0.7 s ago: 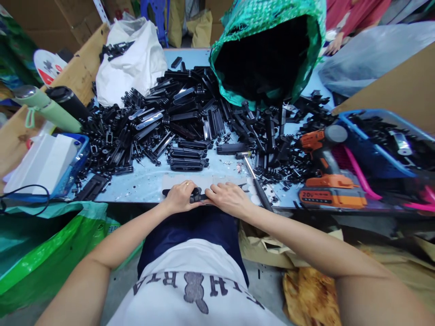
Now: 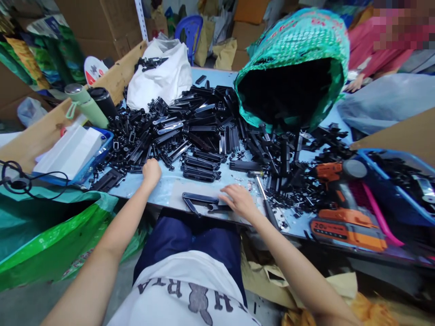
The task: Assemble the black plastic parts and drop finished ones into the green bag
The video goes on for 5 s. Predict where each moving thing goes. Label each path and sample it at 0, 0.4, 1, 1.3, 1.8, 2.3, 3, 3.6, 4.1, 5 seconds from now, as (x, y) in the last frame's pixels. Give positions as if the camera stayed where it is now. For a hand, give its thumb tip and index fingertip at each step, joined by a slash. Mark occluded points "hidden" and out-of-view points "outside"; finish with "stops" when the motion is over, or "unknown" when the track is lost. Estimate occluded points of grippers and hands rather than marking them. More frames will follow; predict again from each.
black hinged plastic piece: (198, 199) (198, 199) (199, 200) (198, 199) (200, 200) (197, 192) (195, 192) (194, 192) (204, 196) (200, 220)
long black plastic bar: (226, 207) (224, 208) (221, 209) (221, 209) (229, 208) (231, 206) (231, 206) (231, 206) (231, 205) (232, 229)
small metal pin: hidden (175, 184) (186, 193) (183, 190) hidden hidden hidden hidden hidden hidden
small metal pin: hidden (185, 146) (207, 179) (216, 195) hidden hidden hidden hidden hidden hidden
left hand: (155, 165)/(154, 164) (173, 184)/(173, 179) (186, 196)/(189, 190) (184, 195)/(187, 190) (210, 211)/(213, 197) (197, 200)/(191, 202) (188, 199)/(185, 201) (195, 197)/(189, 199) (212, 196)/(204, 195) (204, 222)/(194, 218)
right hand: (219, 196)/(219, 192) (174, 157)/(174, 160) (206, 180)/(208, 179) (217, 195)/(219, 197) (220, 213)/(216, 199) (195, 194)/(190, 182) (201, 193)/(187, 179) (197, 192)/(189, 182) (227, 208)/(236, 209) (235, 239)/(242, 227)

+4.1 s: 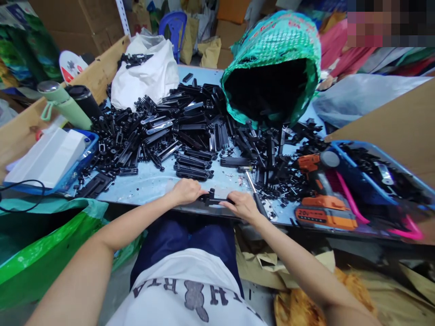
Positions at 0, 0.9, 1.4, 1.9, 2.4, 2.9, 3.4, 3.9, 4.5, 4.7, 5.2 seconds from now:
black hinged plastic piece: (197, 194) (195, 219) (200, 214) (197, 195) (192, 174) (191, 179) stops
long black plastic bar: (224, 201) (226, 224) (211, 224) (202, 200) (195, 175) hidden hidden hidden hidden hidden hidden
wide black plastic channel: hidden hidden hidden hidden (221, 131) (205, 167) (202, 194) (208, 195) (209, 189) (209, 191) (205, 200)
narrow black plastic strip: hidden hidden hidden hidden hidden (142, 153) (177, 191) (194, 186) (202, 186) (203, 188) (190, 193)
left hand: (205, 193)/(197, 192) (199, 220)/(189, 217) (210, 248)/(215, 219) (202, 208)/(200, 188) (202, 177)/(196, 162) (147, 152)/(141, 151) (175, 195)/(177, 195) (196, 189)/(199, 179) (198, 191)/(203, 177) (201, 195)/(208, 181) (193, 195)/(193, 180)
right hand: (220, 203)/(229, 204) (230, 234)/(235, 221) (208, 196)/(195, 185) (190, 173)/(191, 157) (217, 139)/(222, 136) (201, 173)/(204, 160) (201, 201)/(198, 190) (206, 184)/(201, 172) (212, 194)/(210, 176) (209, 198)/(206, 179) (219, 174)/(215, 165)

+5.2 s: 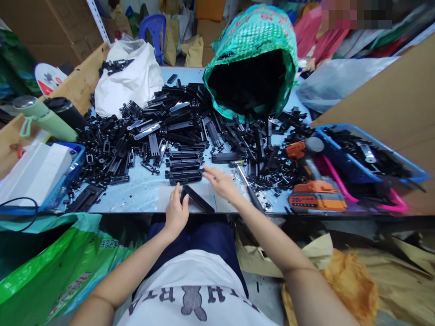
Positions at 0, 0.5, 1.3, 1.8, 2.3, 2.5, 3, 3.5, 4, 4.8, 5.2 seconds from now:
hammer with black grip: (247, 184) (247, 184) (247, 184) (247, 184) (247, 184) (247, 184) (247, 184) (247, 184) (247, 184) (248, 179) (214, 207)
wide black plastic channel: (198, 199) (190, 195) (186, 194) (184, 195) (183, 193) (183, 194) (183, 194) (185, 196) (175, 191) stops
narrow black plastic strip: (182, 195) hidden hidden hidden hidden hidden hidden (178, 214) hidden hidden hidden
long black plastic bar: hidden (246, 140) (213, 207) (212, 205) (211, 202) (211, 203) (213, 201) (211, 202) (206, 192) (211, 194) (212, 195)
left hand: (186, 196)/(184, 181) (190, 197)/(195, 189) (200, 197)/(203, 191) (206, 210)/(201, 191) (206, 210)/(201, 187) (206, 208)/(201, 187) (205, 208)/(202, 191) (181, 217)/(182, 209) (171, 194)/(175, 184) (225, 222)/(220, 194) (225, 224)/(220, 195)
right hand: (209, 172)/(205, 163) (242, 144)/(252, 140) (216, 209)/(219, 204) (215, 207)/(218, 202) (216, 204)/(219, 200) (215, 204)/(218, 200) (216, 204)/(218, 199) (211, 201)/(215, 198) (203, 192)/(208, 194) (249, 184)/(250, 185) (220, 210)/(221, 217)

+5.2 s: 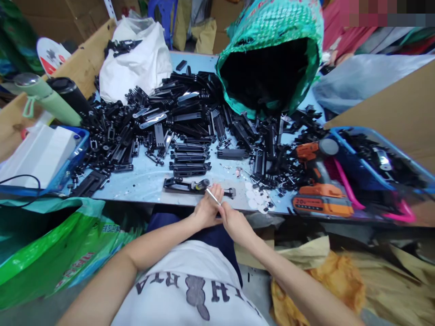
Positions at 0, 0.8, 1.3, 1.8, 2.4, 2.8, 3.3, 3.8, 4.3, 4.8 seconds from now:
hammer with black grip: (217, 203) (251, 192) stops
wide black plastic channel: (181, 185) (178, 194) (181, 193) (185, 193) (189, 192) (192, 192) (190, 193) (189, 194) (187, 194) (190, 196)
long black plastic bar: (214, 190) (208, 195) (211, 196) (213, 199) stops
small metal pin: hidden hidden hidden hidden hidden (276, 175) (208, 189) hidden hidden hidden
left hand: (227, 221)/(224, 191) (199, 206)/(195, 188) (202, 205)/(198, 190) (239, 172)/(240, 169) (245, 169)/(253, 164) (177, 181)/(173, 175) (173, 192)/(174, 185) (179, 199)/(183, 189) (202, 207)/(198, 191) (196, 207)/(193, 191)
right hand: (224, 207)/(224, 213) (206, 200)/(210, 195) (210, 201)/(214, 195) (211, 203)/(215, 197) (283, 186)/(280, 181) (276, 179)/(275, 174) (213, 189)/(210, 188) (206, 198)/(200, 193) (207, 205)/(202, 192) (211, 199)/(224, 196)

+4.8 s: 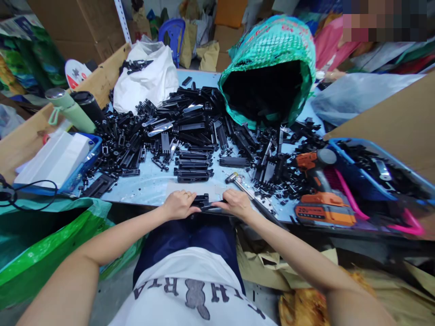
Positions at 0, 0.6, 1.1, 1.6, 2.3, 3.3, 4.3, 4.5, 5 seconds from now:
orange cordless drill: (319, 177) (319, 177) (319, 177) (319, 177) (319, 177) (319, 177) (320, 176) (322, 174) (225, 132)
wide black plastic channel: (193, 199) (195, 199) (198, 199) (206, 258) (192, 204) (210, 227) (189, 198) hidden hidden
narrow black plastic strip: hidden (188, 209) (192, 229) (199, 264) hidden hidden hidden hidden hidden
long black plastic bar: (217, 206) (217, 210) (219, 205) (234, 267) (222, 203) (221, 230) hidden hidden hidden
left hand: (199, 210)/(196, 194) (182, 203)/(184, 195) (202, 209)/(199, 196) (198, 243)/(201, 252) (195, 194)/(186, 200) (214, 242)/(218, 211) (209, 158)/(199, 148) (213, 161)/(201, 150) (219, 166)/(207, 152)
right hand: (213, 203)/(226, 201) (217, 200)/(224, 203) (217, 210)/(226, 202) (250, 270)/(235, 258) (196, 212)/(200, 199) (225, 205)/(224, 193) (299, 166)/(308, 175) (301, 165)/(311, 169) (212, 140)/(213, 136)

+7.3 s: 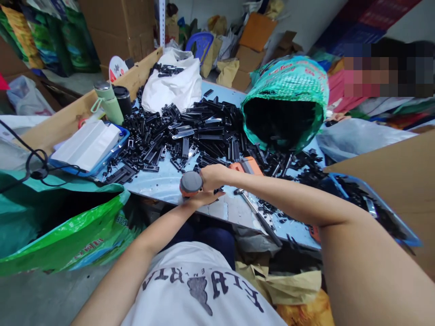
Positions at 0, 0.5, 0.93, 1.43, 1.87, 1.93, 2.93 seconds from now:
orange cordless drill: (217, 177) (262, 155) (262, 158) (262, 161) (261, 168) (260, 169) hidden
left hand: (225, 194)/(218, 178) (220, 174)/(216, 162) (220, 176)/(215, 162) (222, 178)/(217, 165) (224, 195)/(217, 178) (223, 197)/(217, 178) (213, 203)/(213, 185)
right hand: (209, 190)/(207, 185) (244, 162)/(249, 163) unknown

